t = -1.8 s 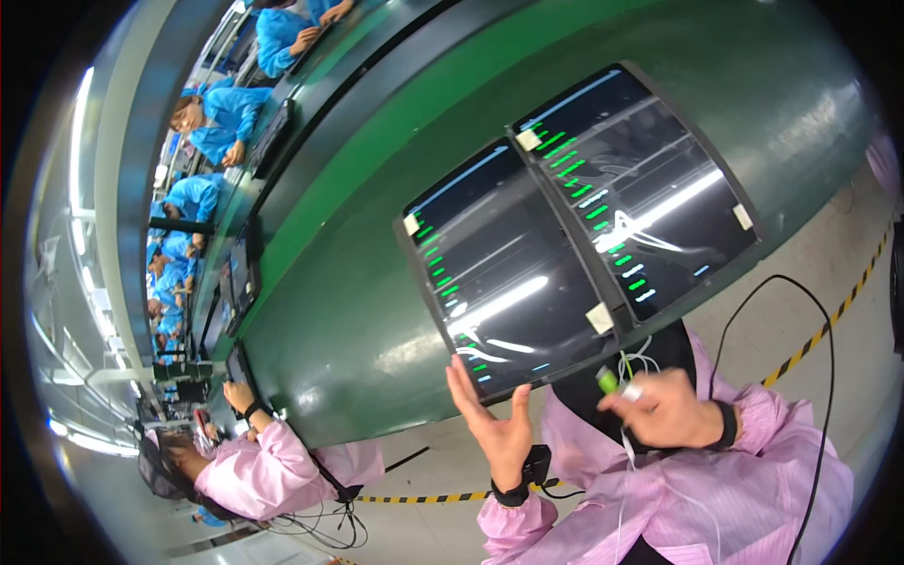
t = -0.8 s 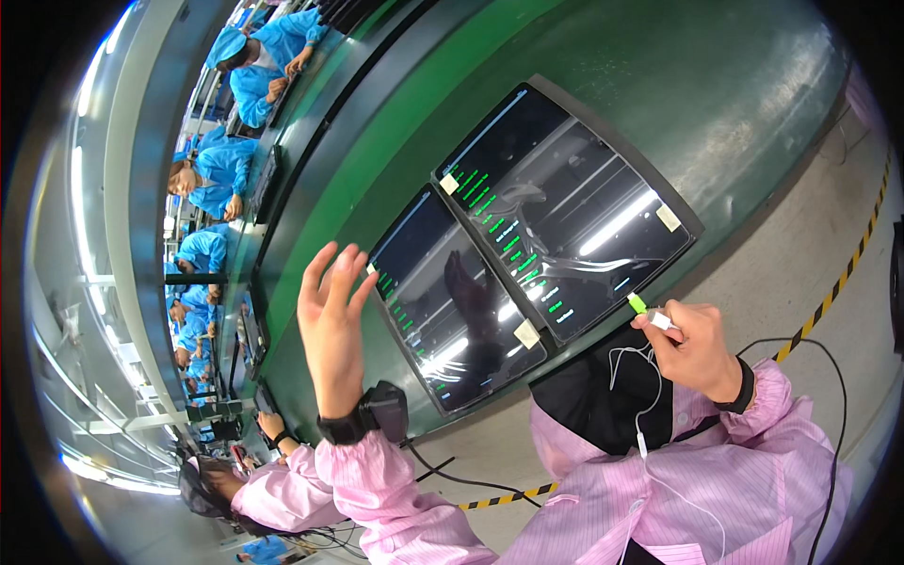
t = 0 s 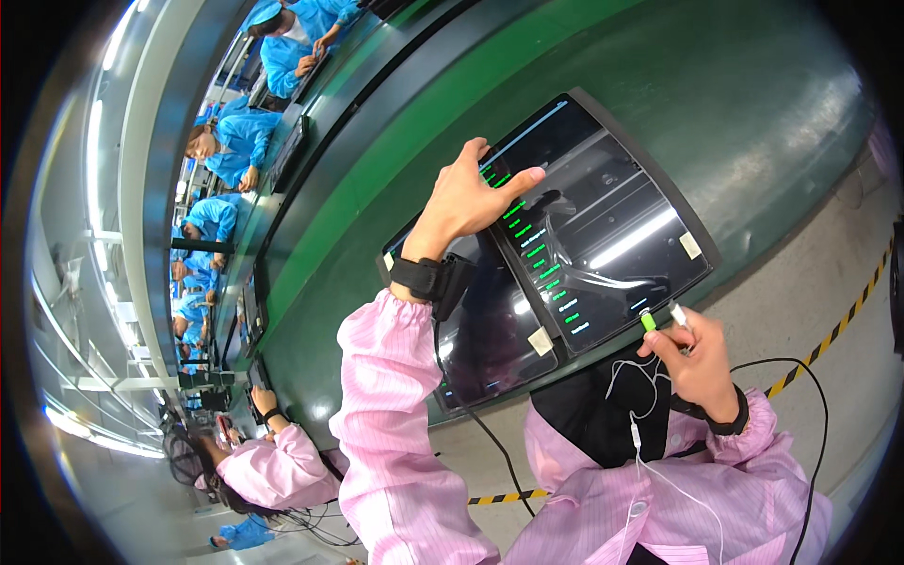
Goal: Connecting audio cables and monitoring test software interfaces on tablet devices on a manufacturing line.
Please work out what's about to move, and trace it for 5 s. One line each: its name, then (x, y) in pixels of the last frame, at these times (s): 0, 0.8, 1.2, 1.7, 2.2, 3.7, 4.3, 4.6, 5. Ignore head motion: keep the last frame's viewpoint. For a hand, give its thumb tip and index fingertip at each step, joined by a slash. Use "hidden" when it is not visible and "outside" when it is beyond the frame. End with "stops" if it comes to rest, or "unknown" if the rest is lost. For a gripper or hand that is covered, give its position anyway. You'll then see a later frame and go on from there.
green audio cable: (651, 329) (664, 348) stops
white earphone cable: (650, 393) (626, 401) (582, 472) (572, 465) (564, 462) (543, 403) (541, 400) (548, 393) (548, 393)
left hand: (537, 174)/(477, 146) (523, 192)/(462, 140) (394, 229)/(385, 221) (351, 244)/(384, 227) (351, 247)/(387, 228) (401, 309)/(389, 267) (392, 343)/(397, 295) (448, 396)/(423, 341) (459, 386)/(427, 352)
right hand: (651, 334)/(662, 343) (714, 364)/(704, 367) (546, 426)/(560, 427) (522, 409)/(532, 416) (521, 401)/(532, 413) (565, 450)/(553, 444) (589, 419)/(569, 403) (698, 334)/(688, 318) (731, 205)/(715, 189)

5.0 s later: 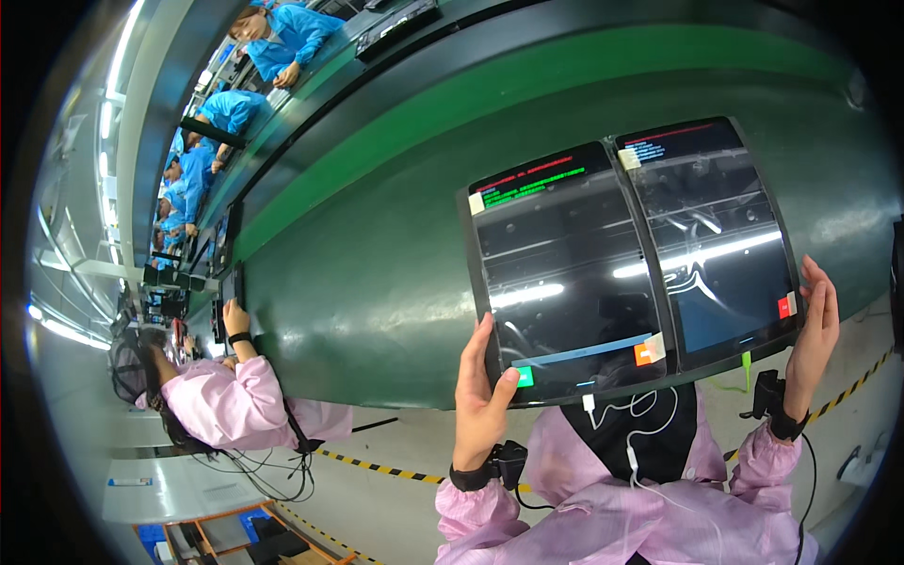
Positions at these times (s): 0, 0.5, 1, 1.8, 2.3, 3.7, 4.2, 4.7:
left hand: (518, 372)/(488, 321) (517, 369)/(482, 314) (522, 370)/(485, 312) (521, 371)/(486, 313) (498, 316)/(471, 281) unknown
right hand: (821, 281)/(808, 261) (826, 262)/(796, 248) (824, 261)/(797, 253) stops

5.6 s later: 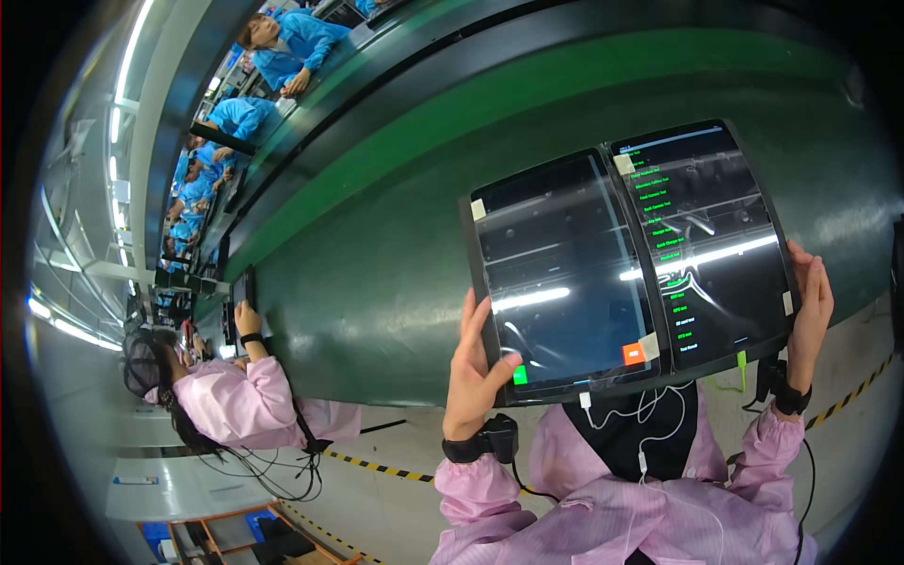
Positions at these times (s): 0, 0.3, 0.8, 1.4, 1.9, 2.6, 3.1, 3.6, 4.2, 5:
black tablet with protective film: (561, 274) (561, 274) (561, 274) (561, 274) (561, 274) (561, 274) (561, 274) (561, 274) (525, 274) (295, 304)
black tablet with wrinkled protective film: (701, 243) (701, 243) (701, 243) (701, 243) (701, 243) (701, 243) (701, 243) (701, 243) (695, 235) (354, 291)
green audio cable: (742, 387) (742, 387) (742, 387) (742, 387) (742, 387) (744, 362) (745, 369) (801, 413) (794, 291) (603, 369)
white earphone cable: (646, 408) (646, 408) (646, 408) (656, 406) (662, 411) (714, 386) (715, 381) (743, 396) (712, 402) (611, 420)
left hand: (516, 354)/(490, 299) (526, 371)/(491, 300) (536, 373)/(488, 298) (560, 391)/(486, 324) (559, 390)/(489, 331) (711, 385)/(665, 334) (722, 361)/(676, 318) (720, 373)/(691, 334) (461, 381)/(443, 369) (395, 339)/(387, 308)
right hand: (817, 260)/(795, 255) (817, 260)/(795, 256) (822, 261)/(804, 250) (580, 424)/(588, 414) (597, 448)/(601, 450) (746, 366)/(754, 391) (747, 379)/(757, 401) (824, 381)/(818, 384) (787, 296)/(798, 325) (591, 320)/(620, 341)

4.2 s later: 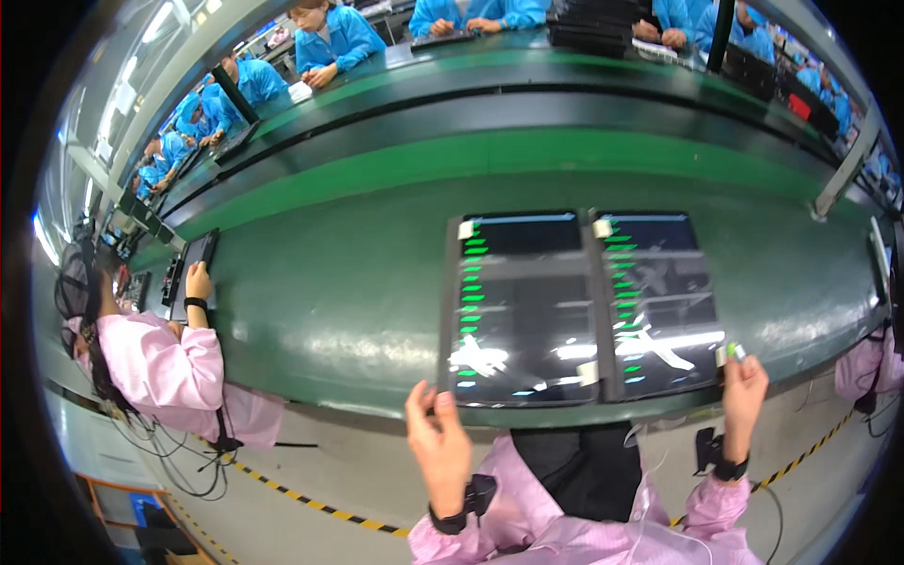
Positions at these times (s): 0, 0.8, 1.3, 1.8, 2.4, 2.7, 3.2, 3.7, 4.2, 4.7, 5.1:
black tablet with protective film: (520, 308) (269, 283) stops
black tablet with wrinkled protective film: (658, 304) (342, 288) stops
green audio cable: (733, 356) (586, 390) (616, 346) (624, 333) (627, 341) (631, 332) (636, 330) (630, 338) (633, 353) stops
white earphone cable: (653, 452) (581, 444) (591, 390) (605, 365) (609, 363) (613, 363) (617, 361) (610, 367) (612, 369) (602, 376) (608, 379)
left hand: (440, 395)/(418, 383) (408, 330)/(395, 304) (597, 211)/(617, 238) (593, 231)/(603, 251) (591, 242)/(602, 256) (594, 241)/(602, 256) (598, 240)/(602, 259) (596, 244)/(602, 259) (602, 256)/(613, 259) (605, 261)/(610, 275) (613, 262)/(618, 277)
right hand: (726, 359)/(736, 381) (582, 347)/(605, 366) (622, 254)/(618, 259) (615, 253)/(634, 258) (614, 259)/(606, 259) (617, 258)/(607, 260) (618, 259)/(610, 262) (615, 261)/(607, 266) (606, 277)/(602, 282) (706, 260)/(694, 263) (728, 430)/(722, 434)

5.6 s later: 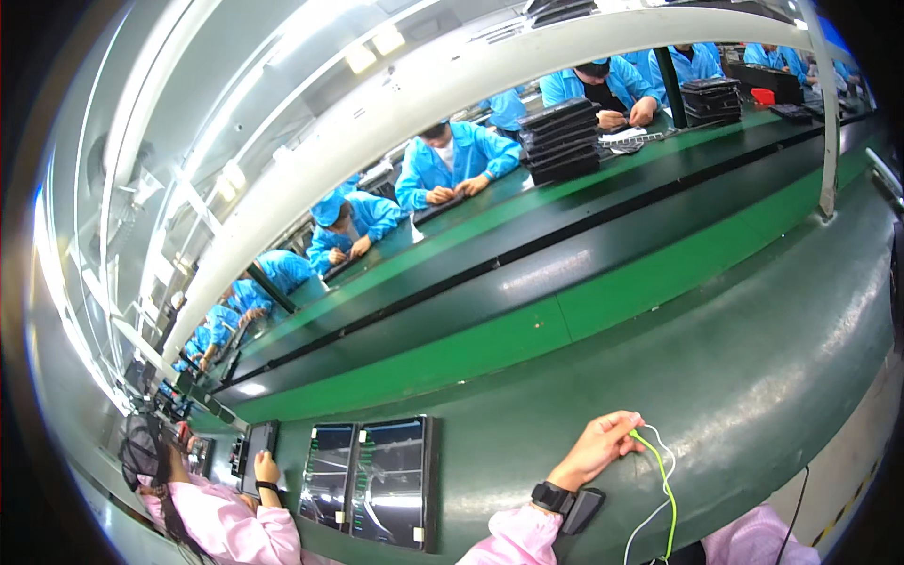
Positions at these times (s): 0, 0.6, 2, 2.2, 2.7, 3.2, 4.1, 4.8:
right hand: (692, 472)/(690, 474) (689, 481)/(688, 483) (703, 476)/(702, 478) (707, 482)/(705, 483) (704, 488)/(702, 489) (700, 496)/(697, 497) (758, 538)/(756, 537) (646, 390)/(639, 401)

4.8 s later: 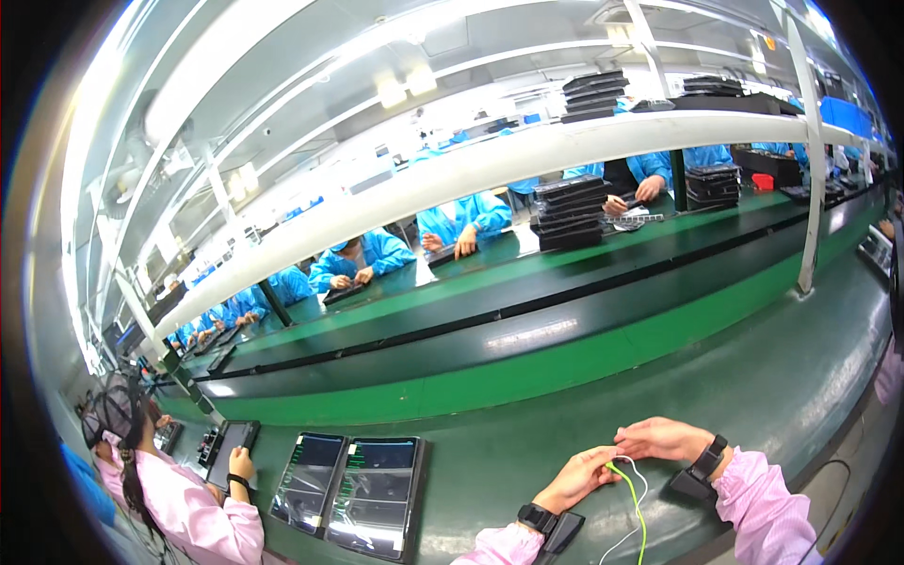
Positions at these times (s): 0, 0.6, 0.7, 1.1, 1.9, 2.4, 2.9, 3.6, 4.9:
right hand: (622, 430)/(615, 442) (618, 456)/(613, 466) (617, 456)/(614, 466) (614, 465)/(614, 478) stops

